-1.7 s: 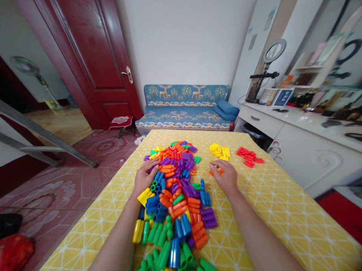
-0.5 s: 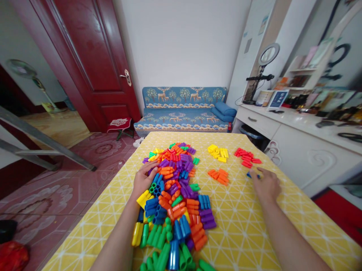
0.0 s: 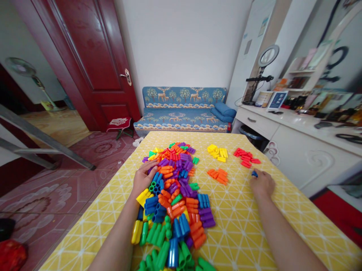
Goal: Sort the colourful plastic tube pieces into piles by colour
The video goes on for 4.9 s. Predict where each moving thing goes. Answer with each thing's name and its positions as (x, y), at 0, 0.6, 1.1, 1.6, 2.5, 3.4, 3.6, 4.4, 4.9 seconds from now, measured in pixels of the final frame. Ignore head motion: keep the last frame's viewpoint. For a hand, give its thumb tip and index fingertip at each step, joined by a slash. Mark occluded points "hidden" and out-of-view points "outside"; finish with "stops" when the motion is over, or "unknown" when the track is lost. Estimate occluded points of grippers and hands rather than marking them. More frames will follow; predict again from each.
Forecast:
blue plastic tube piece: (255, 174) (255, 174) (255, 173) (269, 178) stops
blue plastic tube piece: (204, 201) (204, 201) (204, 201) (204, 201) (227, 167) (255, 176) (256, 176) (258, 177) (259, 178)
right hand: (255, 176)/(254, 170) (255, 176)/(254, 169) (254, 174)/(256, 168) (205, 192)/(202, 185) (227, 164)/(228, 167) (250, 173)/(258, 173) (251, 171)/(258, 167) (237, 171)/(239, 168) (215, 175)/(210, 173)

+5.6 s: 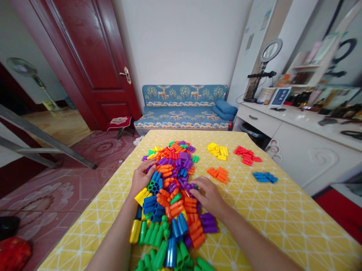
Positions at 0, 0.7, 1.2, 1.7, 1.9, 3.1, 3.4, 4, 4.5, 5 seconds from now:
blue plastic tube piece: (183, 182) (183, 182) (182, 176) (183, 180) (185, 180) (238, 177) (269, 189) (277, 181) stops
purple plastic tube piece: (192, 191) (195, 192) hidden hidden hidden (222, 179) stops
left hand: (156, 165)/(157, 162) (156, 165)/(157, 162) (159, 168)/(161, 162) (160, 169)/(161, 161) (159, 169)/(161, 162) (175, 187)/(174, 177) (175, 187)/(174, 177) (175, 188)/(175, 176) (161, 186)/(160, 176) (160, 187)/(167, 176)
right hand: (191, 190)/(188, 185) (198, 182)/(194, 181) (179, 178)/(180, 170) (188, 183)/(182, 177) (187, 188)/(182, 183) (238, 180)/(239, 176) (265, 189)/(270, 185) (255, 183)/(256, 178) (210, 194)/(207, 191) (209, 195)/(205, 194)

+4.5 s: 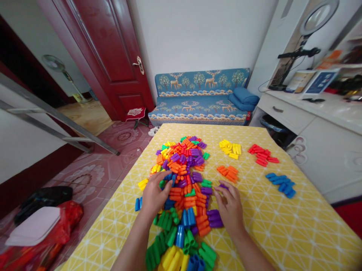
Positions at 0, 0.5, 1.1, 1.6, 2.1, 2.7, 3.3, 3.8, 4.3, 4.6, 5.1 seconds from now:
blue plastic tube piece: (169, 178) (172, 178) (204, 203) (227, 188) (298, 193) (286, 186) (295, 192) stops
blue plastic tube piece: hidden hidden (200, 205) (193, 196) (193, 197) (190, 191) (201, 198) (262, 180) (269, 175) stops
left hand: (173, 181)/(172, 172) (172, 181)/(178, 172) (210, 202)/(211, 188) (199, 193)/(200, 183) (199, 194)/(201, 185) (188, 194)/(194, 182) (200, 198)/(210, 198) (183, 191)/(187, 184) (181, 191)/(185, 182) (181, 191)/(186, 182) (176, 176)/(180, 168)
right hand: (217, 192)/(214, 189) (216, 193)/(213, 191) (205, 212)/(204, 196) (225, 191)/(232, 180) (292, 191)/(306, 191) (279, 183)/(285, 178) (206, 200)/(202, 191) (259, 185)/(259, 180) (258, 188)/(256, 187) (252, 188)/(249, 184) (225, 190)/(222, 184)

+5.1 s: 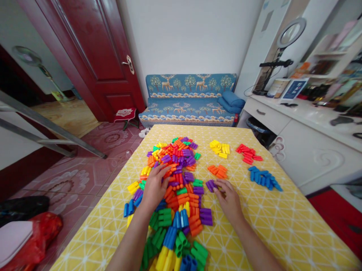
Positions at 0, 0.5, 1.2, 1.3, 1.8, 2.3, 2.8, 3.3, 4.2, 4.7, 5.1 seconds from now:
orange plastic tube piece: (171, 169) (172, 168) (195, 185) (193, 185) (224, 172) (231, 171) (234, 169) stops
orange plastic tube piece: hidden (170, 170) (183, 185) (183, 185) (177, 178) (179, 174) (184, 176) (190, 184) (228, 173) stops
left hand: (168, 177)/(172, 169) (173, 170)/(175, 162) (195, 187)/(195, 184) (195, 187)/(194, 184) (186, 177)/(185, 169) (185, 176)/(179, 162) (187, 182)/(187, 165) (192, 189)/(192, 168) (183, 178)/(180, 169) (185, 171)/(187, 161) (180, 167)/(185, 163)
right hand: (215, 188)/(213, 183) (215, 189)/(212, 183) (199, 189)/(196, 180) (196, 189)/(194, 180) (224, 174)/(225, 168) (230, 175)/(229, 169) (194, 187)/(192, 174) (196, 184)/(192, 179) (231, 177)/(232, 182) (217, 178)/(216, 182) (217, 178)/(215, 182)

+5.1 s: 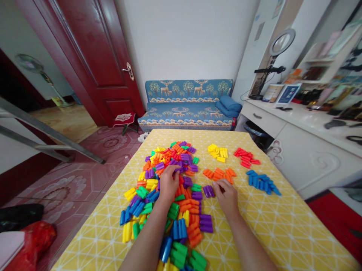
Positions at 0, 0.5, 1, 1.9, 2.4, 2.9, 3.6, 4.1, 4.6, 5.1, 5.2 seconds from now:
purple plastic tube piece: (209, 191) (209, 191) (209, 191) (209, 191) (209, 191) (209, 191) (211, 186) (227, 193) stops
purple plastic tube piece: (176, 168) (194, 189) (204, 182) (225, 192) (233, 198) (235, 199) (238, 201) stops
orange plastic tube piece: hidden hidden hidden hidden hidden hidden hidden hidden (193, 208) (196, 203) (198, 200)
left hand: (178, 172)/(182, 168) (191, 189)/(195, 186) (188, 184)/(191, 179) (189, 186)/(191, 181) (188, 186)/(191, 182) stops
right hand: (215, 183)/(213, 187) (197, 195)/(195, 182) (206, 184)/(206, 181) (224, 189)/(225, 194) (231, 200)/(225, 191) (215, 198)/(210, 189) (210, 189)/(211, 180) (225, 193)/(224, 189) (220, 192)/(217, 189) (193, 207)/(187, 194) (194, 204)/(190, 192)

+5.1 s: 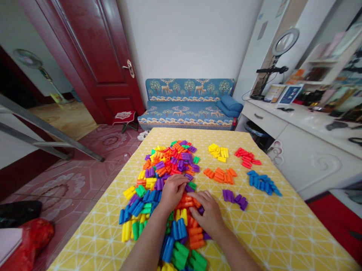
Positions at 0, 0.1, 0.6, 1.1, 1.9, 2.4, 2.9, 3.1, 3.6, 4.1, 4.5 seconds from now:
orange plastic tube piece: (196, 202) (198, 199) (201, 194) (197, 191) (200, 199) (222, 186) (229, 195) (220, 188) (224, 183) stops
orange plastic tube piece: (187, 201) (189, 196) (192, 192) (187, 183) (187, 184) (187, 183) (187, 184) (187, 183) (188, 184) (187, 182) (194, 188)
left hand: (186, 183)/(192, 181) (187, 183)/(192, 182) (194, 190)/(192, 187) (188, 187)/(191, 182) (188, 187)/(190, 182) (188, 187)/(190, 182) (188, 187)/(190, 182) (188, 187)/(190, 182) (188, 187)/(190, 182) (188, 186)/(190, 180) (191, 188)/(194, 185)
right hand: (193, 206)/(187, 194) (195, 203)/(190, 192) (199, 198)/(199, 187) (200, 195)/(198, 188) (197, 205)/(197, 195) (218, 187)/(220, 184) (225, 197)/(224, 188) (219, 191)/(217, 181) (226, 182)/(227, 185) (214, 187)/(212, 183) (194, 193)/(193, 181)

